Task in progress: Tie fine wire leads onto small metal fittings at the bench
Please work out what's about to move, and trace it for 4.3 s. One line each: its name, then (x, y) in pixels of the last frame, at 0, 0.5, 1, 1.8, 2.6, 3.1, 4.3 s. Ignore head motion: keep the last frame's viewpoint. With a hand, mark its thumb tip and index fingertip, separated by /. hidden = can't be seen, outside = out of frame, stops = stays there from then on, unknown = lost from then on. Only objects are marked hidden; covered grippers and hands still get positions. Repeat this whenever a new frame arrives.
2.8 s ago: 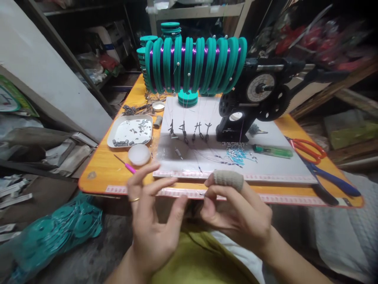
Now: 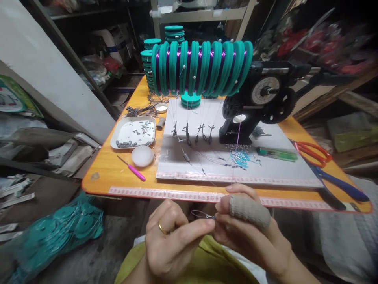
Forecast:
pink-handled hook tool: (134, 170) (134, 170) (134, 170) (134, 170) (133, 175) (111, 226) hidden
fine line with metal swivel and small fittings: (210, 216) (213, 219) (215, 218) (200, 220) (176, 219) (192, 211) (204, 192)
left hand: (198, 220)/(213, 218) (205, 218)/(210, 222) (199, 220)/(218, 229) (198, 212)/(199, 216) (138, 186)/(141, 174) (123, 223)/(123, 220) (189, 211)/(196, 197)
right hand: (215, 217)/(212, 222) (220, 222)/(219, 229) unknown

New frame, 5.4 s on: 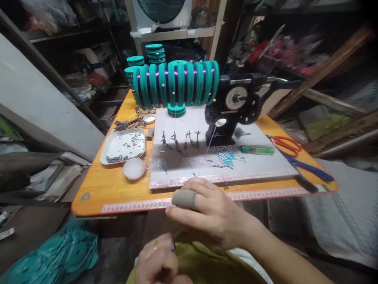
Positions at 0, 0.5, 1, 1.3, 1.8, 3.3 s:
blue-handled pliers: (300, 169) (300, 169) (328, 197) (216, 237) (203, 233) (302, 178)
fine line with metal swivel and small fittings: (174, 245) (171, 233) (168, 223) (173, 225) (176, 219) (174, 231)
right hand: (180, 230)/(169, 222) (283, 168)/(292, 150) (315, 205)/(310, 176) (213, 242)/(206, 227) (199, 239)/(193, 225) (287, 186)/(293, 173)

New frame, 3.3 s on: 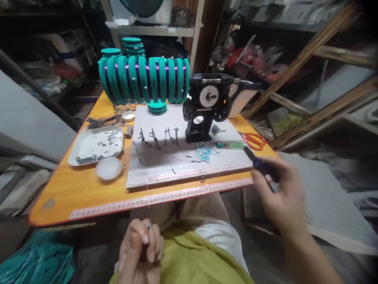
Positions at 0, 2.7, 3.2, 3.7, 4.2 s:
pink-handled hook tool: hidden hidden hidden (163, 257) (140, 256)
blue-handled pliers: (263, 166) (266, 158) stops
red-handled scissors: (253, 140) (253, 140) (249, 136) (261, 150) (188, 247)
right hand: (251, 175)/(256, 163) (163, 158)/(146, 156) (255, 135)/(251, 131) (245, 168)/(251, 144) (187, 238)/(172, 223)

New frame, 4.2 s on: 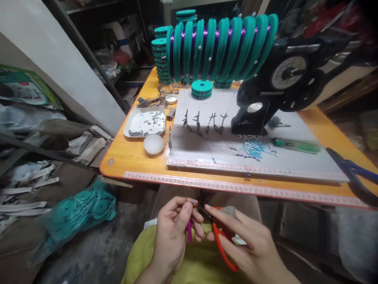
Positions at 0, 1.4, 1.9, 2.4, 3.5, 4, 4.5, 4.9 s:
pink-handled hook tool: (190, 227) hidden hidden hidden (114, 157) stops
red-handled scissors: (220, 237) hidden (329, 137) (335, 143) stops
fine line with metal swivel and small fittings: (192, 203) (185, 199) (180, 195) hidden (182, 165) (175, 177) (169, 262) (167, 270)
left hand: (194, 201)/(195, 205) (185, 196)/(188, 198) (180, 193)/(183, 208) unknown

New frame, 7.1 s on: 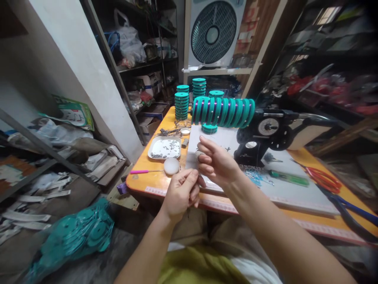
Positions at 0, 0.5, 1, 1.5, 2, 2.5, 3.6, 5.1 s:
fine line with metal swivel and small fittings: (193, 185) (190, 191) (184, 251) (176, 266) (176, 261) (180, 242) (187, 224) (194, 232)
left hand: (199, 168)/(202, 185) (192, 176)/(197, 196) (189, 213)/(199, 241) (183, 229)/(194, 253) (178, 240)/(195, 264) (176, 239)/(192, 269) (178, 201)/(185, 199) (196, 205)/(205, 223)
right hand: (196, 134)/(210, 153) (196, 135)/(208, 150) (200, 135)/(211, 150) (200, 135)/(209, 151) (198, 133)/(206, 151) (179, 239)/(176, 239) (184, 235)/(187, 236) (200, 134)/(209, 149)

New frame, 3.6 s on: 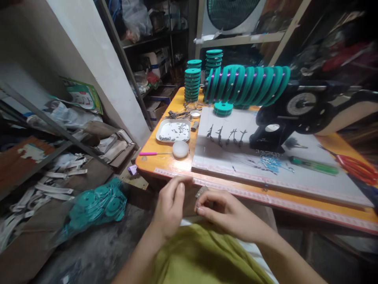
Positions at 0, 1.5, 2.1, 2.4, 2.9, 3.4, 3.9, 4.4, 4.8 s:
fine line with metal swivel and small fittings: (197, 204) (205, 211) (203, 220) (196, 218) (187, 203) (191, 177) (223, 155) (211, 219) (207, 225)
left hand: (187, 182)/(195, 181) (208, 186)/(216, 204) (204, 193)/(218, 207) (197, 192)/(217, 194) (190, 193)/(196, 199) (183, 181)/(186, 177) (226, 156)/(229, 175) (209, 200)/(215, 222) (206, 205)/(212, 229)
right hand: (194, 213)/(196, 214) (214, 113)/(225, 128) (213, 112)/(223, 128) (214, 116)/(219, 129) (225, 112)/(221, 112) (217, 115)/(214, 132) (224, 119)/(226, 138) (218, 128)/(227, 144) (218, 128)/(225, 144)

